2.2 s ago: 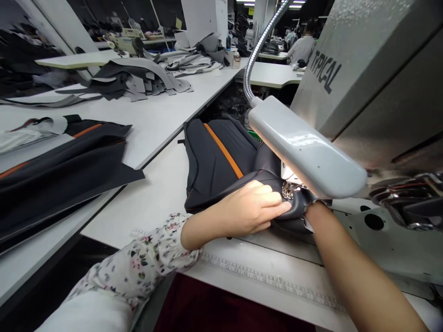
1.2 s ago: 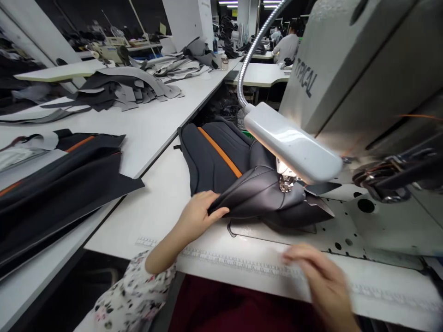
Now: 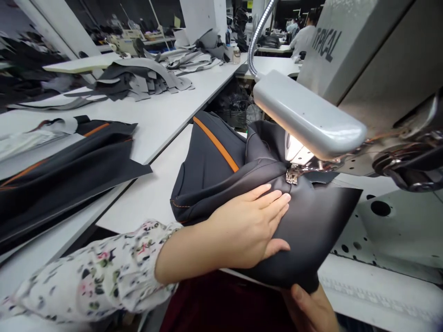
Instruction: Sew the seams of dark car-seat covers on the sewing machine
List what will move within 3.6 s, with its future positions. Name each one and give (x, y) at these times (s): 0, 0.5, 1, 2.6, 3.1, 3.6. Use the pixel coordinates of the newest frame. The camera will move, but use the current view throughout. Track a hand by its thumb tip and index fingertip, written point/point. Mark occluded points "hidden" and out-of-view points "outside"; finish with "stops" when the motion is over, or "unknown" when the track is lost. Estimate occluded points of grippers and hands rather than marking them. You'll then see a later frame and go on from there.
dark car-seat cover with orange stripe: (258, 189) (259, 185) (255, 183) (231, 188) (235, 195) (235, 198)
left hand: (291, 247)/(289, 207) (298, 280)/(286, 207) (275, 234)/(292, 210) (280, 284)/(287, 228) (295, 307)/(286, 242) (303, 324)/(295, 223)
right hand: (296, 285)/(286, 249) (317, 258)/(307, 233) (330, 224)/(323, 206) unknown

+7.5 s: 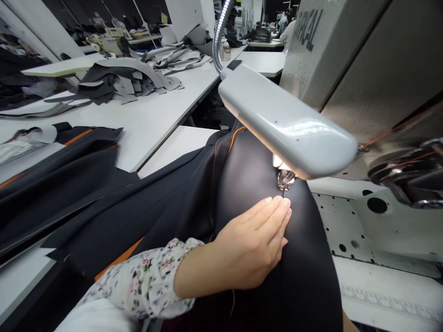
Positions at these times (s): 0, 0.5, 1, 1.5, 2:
dark car-seat cover with orange stripe: (211, 203) (209, 197) (209, 197) (206, 189) (204, 179)
left hand: (282, 242)/(292, 213) (293, 278)/(289, 213) (264, 252)/(282, 237) (265, 218)/(282, 214) (259, 203)/(273, 206)

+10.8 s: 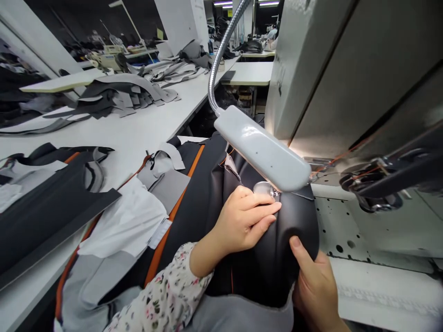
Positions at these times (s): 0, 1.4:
left hand: (274, 217)/(282, 208) (276, 229)/(284, 208)
right hand: (290, 237)/(282, 224) (294, 228)/(285, 217)

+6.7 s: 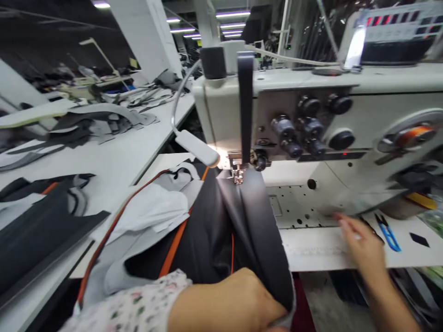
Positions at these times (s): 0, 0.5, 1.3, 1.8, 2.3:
dark car-seat cover with orange stripe: (197, 235) (182, 232) (190, 219) (190, 206) (188, 204)
left hand: outside/(262, 329) (251, 265)/(261, 242) (257, 230)/(262, 211) (256, 211)/(261, 194) (261, 199)/(265, 185)

